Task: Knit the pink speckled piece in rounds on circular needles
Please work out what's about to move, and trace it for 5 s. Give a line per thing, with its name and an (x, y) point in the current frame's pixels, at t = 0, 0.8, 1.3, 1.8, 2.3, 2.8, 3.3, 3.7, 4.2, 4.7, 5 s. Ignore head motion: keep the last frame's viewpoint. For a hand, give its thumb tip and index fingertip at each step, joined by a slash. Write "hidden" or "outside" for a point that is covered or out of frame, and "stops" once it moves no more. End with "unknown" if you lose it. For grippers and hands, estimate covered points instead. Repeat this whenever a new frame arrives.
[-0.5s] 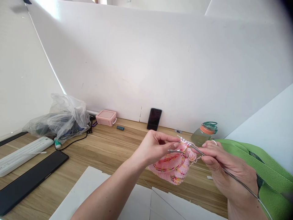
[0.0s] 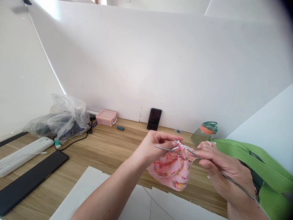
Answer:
pink speckled knitted piece: (171, 169) (173, 165) (173, 165) (174, 167) (174, 169) (176, 171) (175, 171) (174, 171) (176, 167) (175, 164) (174, 163)
metal circular knitting needles: (204, 161) (207, 156) (205, 160) (209, 157) (210, 159) (209, 156) (208, 158) (205, 160) (208, 157) (205, 159) (203, 160)
left hand: (183, 143)/(183, 140) (181, 139)/(180, 139) (182, 139)/(180, 140) (181, 145)/(181, 140) (182, 147)/(183, 141) (184, 144)/(179, 147) (185, 151)/(186, 146) (189, 148)/(188, 146) (183, 139)/(182, 139) (183, 139)/(181, 137) (184, 139)/(179, 137)
right hand: (200, 163)/(189, 154) (205, 157)/(196, 148) (198, 157)/(198, 137) (206, 158)/(196, 153) (209, 163)/(196, 157) (207, 157)/(200, 149) (203, 157)/(198, 150) (200, 161)/(190, 155) (206, 157)/(197, 151) (198, 160)/(195, 158) (195, 160)/(192, 158)

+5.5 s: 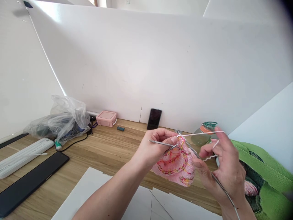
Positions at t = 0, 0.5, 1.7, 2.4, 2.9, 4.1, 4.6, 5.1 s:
pink speckled knitted piece: (174, 164) (175, 165) (176, 173) (178, 171) (177, 168) (175, 175) (175, 179) (176, 168)
metal circular knitting needles: (201, 161) (201, 163) (208, 159) (209, 162) (205, 161) hidden (208, 162) (207, 160)
left hand: (184, 138)/(180, 139) (182, 137)/(181, 138) (188, 154)/(191, 148) (184, 141)/(187, 140) (184, 138)/(182, 139) (188, 152)/(189, 149) (190, 152)/(192, 150) (182, 138)/(183, 138)
right hand: (194, 157)/(219, 129) (194, 160)/(226, 136) (204, 160)/(201, 163) (210, 163)/(209, 173) (202, 162)/(201, 166) unknown

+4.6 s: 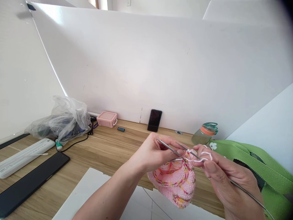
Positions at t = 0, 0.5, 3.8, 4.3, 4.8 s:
pink speckled knitted piece: (175, 180) (176, 170) (179, 176) (178, 175) (183, 181)
left hand: (190, 154)/(192, 152) (182, 140)/(183, 140) (190, 151)/(192, 145) (191, 152)/(192, 146) (195, 153)/(188, 152)
right hand: (203, 165)/(195, 168) (206, 164)/(202, 172) (201, 166)/(209, 165) (202, 167)/(249, 183) (205, 170)/(252, 161)

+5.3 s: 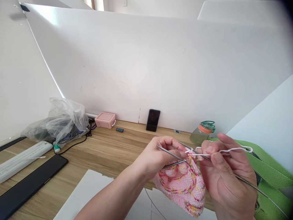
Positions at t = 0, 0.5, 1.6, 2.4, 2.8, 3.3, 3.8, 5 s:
pink speckled knitted piece: (182, 186) (182, 191) (180, 179) (178, 174) (178, 175) (180, 178) (179, 174) (172, 170)
metal circular knitting needles: (210, 159) (210, 162) (211, 155) (211, 150) (211, 150) (211, 152) (212, 151) (205, 164)
left hand: (192, 156)/(187, 153) (196, 165)/(199, 157) (192, 152)/(188, 154) (185, 150)/(185, 149) (186, 152)/(185, 150) (187, 155)/(187, 149) (184, 148)/(184, 147) (177, 139)/(171, 142)
right hand: (215, 152)/(222, 136) (216, 153)/(215, 135) (207, 145)/(200, 133) (206, 138)/(203, 136) (208, 139)/(203, 137) (205, 140)/(201, 139) (210, 140)/(205, 137) (232, 141)/(226, 146)

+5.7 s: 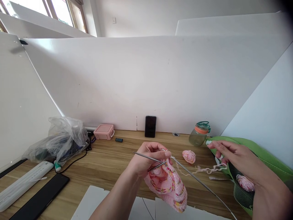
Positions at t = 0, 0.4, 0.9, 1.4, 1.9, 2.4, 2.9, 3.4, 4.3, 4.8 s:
pink speckled knitted piece: (168, 184) (170, 187) (168, 183) (171, 190) (167, 177) (169, 186) (171, 185) (172, 179) (169, 172) (169, 172)
metal circular knitting needles: (198, 180) (198, 181) (201, 169) (196, 185) (191, 171) (193, 176) (195, 174) (195, 169) (188, 168) (188, 169)
left hand: (173, 153)/(169, 156) (176, 157)/(172, 158) (173, 152)/(173, 155) (177, 158)/(176, 162) (173, 156)/(172, 153) (181, 161)/(177, 162) (180, 160)/(177, 159) (179, 155)/(177, 156) (172, 148)/(169, 148) (173, 148)/(170, 148)
right hand: (211, 144)/(212, 149) (182, 164)/(176, 161) (189, 162)/(183, 163) (204, 155)/(204, 155) (182, 162)/(179, 162) (174, 186)/(174, 149) (179, 178)/(179, 154) (185, 160)/(183, 162) (181, 159)/(178, 161) (181, 159)/(178, 160)

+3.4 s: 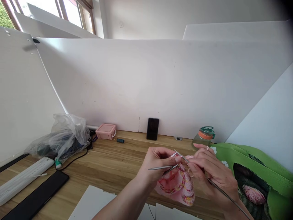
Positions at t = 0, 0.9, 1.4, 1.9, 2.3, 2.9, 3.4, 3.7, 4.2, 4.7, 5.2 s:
pink speckled knitted piece: (176, 184) (174, 176) (173, 176) (174, 172) (176, 174) (179, 163) (174, 179) (177, 179) (178, 188) (176, 192) (175, 186)
metal circular knitting needles: (201, 174) (194, 173) (194, 174) (195, 175) (197, 173) (198, 174) (193, 177) (198, 176) (203, 174) (205, 172) (202, 173)
left hand: (185, 159)/(182, 160) (178, 151)/(174, 151) (178, 151)/(174, 151) (179, 151)/(175, 152) (180, 151)/(178, 154) (178, 154)/(181, 159) (178, 151)/(177, 149) (177, 151)/(177, 150) (181, 158)/(182, 158) (181, 162)/(183, 159) (179, 160)/(176, 156)
right hand: (190, 165)/(188, 166) (186, 163)/(183, 165) (186, 163)/(183, 164) (187, 163)/(185, 168) (187, 163)/(186, 166) (188, 164)/(186, 165) (185, 167)/(182, 167) (192, 169)/(187, 170) (192, 168)/(193, 175) (192, 168)/(191, 171) (192, 170)/(191, 174)

